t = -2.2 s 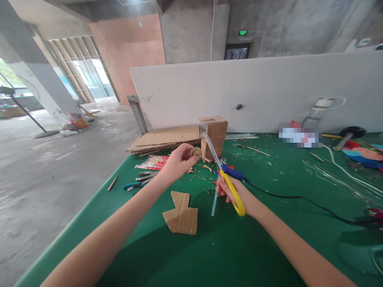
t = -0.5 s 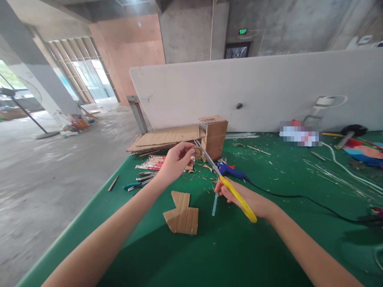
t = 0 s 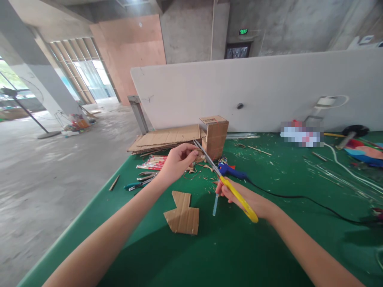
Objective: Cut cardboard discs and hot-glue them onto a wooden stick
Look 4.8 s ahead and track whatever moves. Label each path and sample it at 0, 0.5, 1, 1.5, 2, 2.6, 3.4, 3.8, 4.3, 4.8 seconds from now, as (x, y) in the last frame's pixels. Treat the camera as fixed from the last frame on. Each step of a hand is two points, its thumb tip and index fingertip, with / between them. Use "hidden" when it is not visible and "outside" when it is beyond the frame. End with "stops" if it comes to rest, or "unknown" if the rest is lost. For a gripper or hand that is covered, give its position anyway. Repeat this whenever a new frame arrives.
scissors with yellow and red handles: (221, 176) (221, 177) (220, 177) (220, 178) (219, 176) (218, 177) (221, 172) (221, 170) (221, 170) (239, 163)
cardboard disc on a wooden stick: (199, 155) (200, 156) (199, 156) (200, 155) (199, 157) (199, 156) (195, 149) (191, 150) stops
left hand: (199, 152)/(200, 151) (199, 154)/(200, 152) (199, 153)/(200, 152) (199, 153)/(200, 152) (198, 154)/(200, 154) (199, 154)/(200, 153) (192, 151)/(193, 144) (192, 153)/(186, 149) (193, 150)/(190, 144) (195, 155)/(194, 149)
right hand: (220, 186)/(219, 194) (220, 188)/(222, 194) (220, 186)/(220, 196) (222, 189)/(218, 196) (219, 186)/(219, 196) (214, 185)/(221, 195) (217, 180)/(219, 189) (218, 177)/(218, 187) (216, 177)/(218, 186) (226, 171)/(230, 188)

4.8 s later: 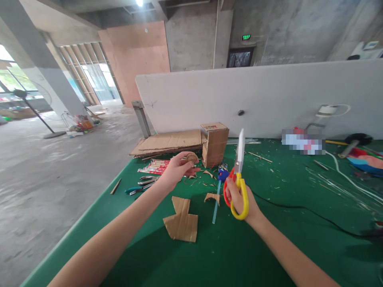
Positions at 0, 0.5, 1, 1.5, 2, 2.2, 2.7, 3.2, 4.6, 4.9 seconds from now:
scissors with yellow and red handles: (238, 174) (268, 159) (265, 182) (265, 182) (265, 182) (265, 182) (262, 178) (263, 177) (241, 177) (238, 181)
cardboard disc on a wooden stick: (191, 158) (183, 154) (199, 171) (205, 185) (198, 183) (201, 182) (191, 196) stops
notched cardboard piece: (181, 222) (181, 222) (181, 222) (181, 222) (181, 222) (181, 222) (181, 222) (192, 220) (191, 153) (188, 149)
blue hot glue gun: (224, 175) (224, 175) (224, 175) (228, 181) (229, 180) stops
curved cardboard offcut: (212, 197) (212, 197) (212, 197) (210, 193) (208, 186) stops
left hand: (196, 162)/(195, 156) (187, 157)/(185, 153) (203, 177)/(202, 172) (205, 188)/(206, 184) (197, 185)/(200, 180) (199, 184)/(200, 178) (187, 205)/(186, 188) (189, 213)/(181, 199) (185, 158)/(181, 156) (181, 154)/(177, 152)
right hand: (226, 179)/(230, 196) (262, 169)/(270, 173) (276, 174)/(279, 171) (233, 185)/(232, 178) (237, 183)/(235, 179) (240, 179)/(239, 175) (268, 180)/(269, 179) (272, 184)/(275, 185) (234, 185)/(239, 181) (233, 189)/(235, 181)

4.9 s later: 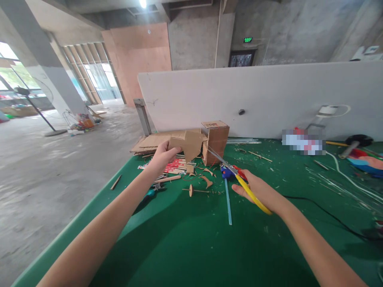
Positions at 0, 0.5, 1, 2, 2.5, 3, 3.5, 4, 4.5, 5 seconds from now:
scissors with yellow and red handles: (237, 175) (229, 180) (230, 181) (229, 182) (227, 182) (225, 183) (223, 185) (227, 180) (226, 183) (220, 189)
notched cardboard piece: (188, 144) (195, 154) (199, 155) (201, 156) (201, 155) (200, 155) (199, 153) (181, 148) (179, 165) (183, 172)
left hand: (181, 149)/(177, 148) (188, 153)/(185, 156) (191, 155)/(185, 160) (191, 153)/(185, 160) (188, 151)/(182, 158) (188, 151)/(181, 158) (186, 147)/(177, 155) (175, 142)/(171, 144) (180, 153)/(172, 159) (188, 162)/(183, 165)
right hand: (232, 185)/(235, 177) (227, 192)/(230, 186) (228, 193)/(228, 185) (227, 191)/(231, 189) (225, 192)/(233, 192) (224, 192)/(233, 194) (222, 196)/(228, 194) (228, 193)/(235, 191) (229, 196)/(230, 183) (224, 203)/(232, 200)

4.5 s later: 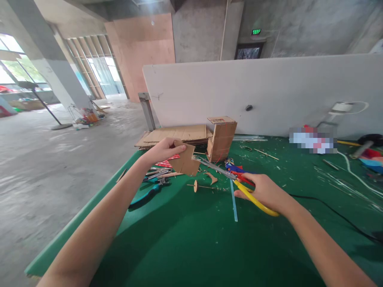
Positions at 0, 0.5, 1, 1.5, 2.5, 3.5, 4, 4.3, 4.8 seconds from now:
scissors with yellow and red handles: (235, 179) (230, 185) (227, 186) (224, 186) (227, 185) (223, 187) (226, 183) (246, 170) (287, 165)
notched cardboard piece: (185, 160) (190, 168) (188, 167) (188, 166) (193, 167) (191, 169) (192, 166) (175, 148) (192, 159)
left hand: (186, 148)/(177, 154) (195, 157)/(189, 161) (195, 154)/(184, 158) (196, 152)/(185, 157) (199, 155)/(190, 159) (199, 157)/(189, 162) (195, 154)/(189, 160) (177, 133)/(173, 141) (192, 143)/(188, 149)
right hand: (234, 192)/(235, 180) (230, 199)/(238, 196) (226, 200)/(242, 199) (222, 198)/(236, 197) (223, 196)/(240, 197) (221, 196)/(234, 197) (224, 196)/(238, 192) (245, 180)/(255, 179) (283, 171)/(298, 179)

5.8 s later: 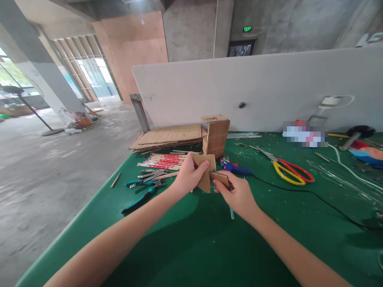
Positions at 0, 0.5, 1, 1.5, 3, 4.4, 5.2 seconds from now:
cardboard disc on a wooden stick: (191, 187) (191, 187) (191, 187) (191, 187) hidden (206, 191) (202, 191)
notched cardboard piece: (205, 171) (208, 173) (205, 168) (173, 146) (173, 176) stops
small cardboard square: (220, 179) (220, 181) (222, 178) (234, 175) (212, 210) (205, 196) (205, 196)
left hand: (207, 160)/(201, 159) (212, 168)/(203, 159) (208, 159)/(200, 157) (178, 137)/(173, 136) (212, 214)/(210, 192) (202, 202)/(204, 188) (203, 201)/(201, 193)
right hand: (214, 181)/(212, 175) (217, 180)/(215, 177) (217, 179)/(215, 174) (227, 171)/(226, 168) (215, 185)/(215, 187) (213, 177)/(210, 183) (206, 181)/(202, 182)

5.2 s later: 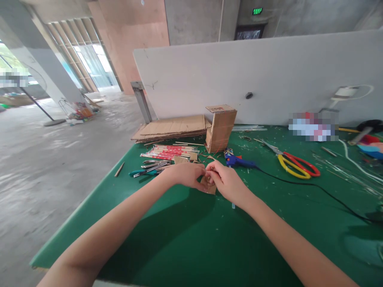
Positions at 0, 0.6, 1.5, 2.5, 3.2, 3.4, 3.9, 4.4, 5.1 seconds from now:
cardboard disc on a wooden stick: (207, 181) (208, 181) (224, 158) (223, 162) (223, 163) (222, 163) (222, 164) (222, 166) (213, 162)
small cardboard square: (209, 187) (209, 186) (212, 154) (215, 154) (218, 154) (217, 154) (221, 158) (218, 164) (215, 158)
left hand: (207, 191)/(205, 183) (209, 191)/(205, 184) (213, 159)/(219, 154) (212, 161)/(215, 161) (213, 164)/(217, 153) (213, 166)/(217, 154) (214, 169)/(219, 156) (219, 174)/(220, 171) (216, 163)/(211, 166)
right hand: (211, 172)/(207, 173) (212, 173)/(209, 175) (232, 167)/(230, 167) (229, 168)/(229, 173) (228, 171)/(227, 177) (228, 172)/(227, 178) (224, 168)/(227, 177) (223, 170)/(224, 179) (221, 176)/(214, 174)

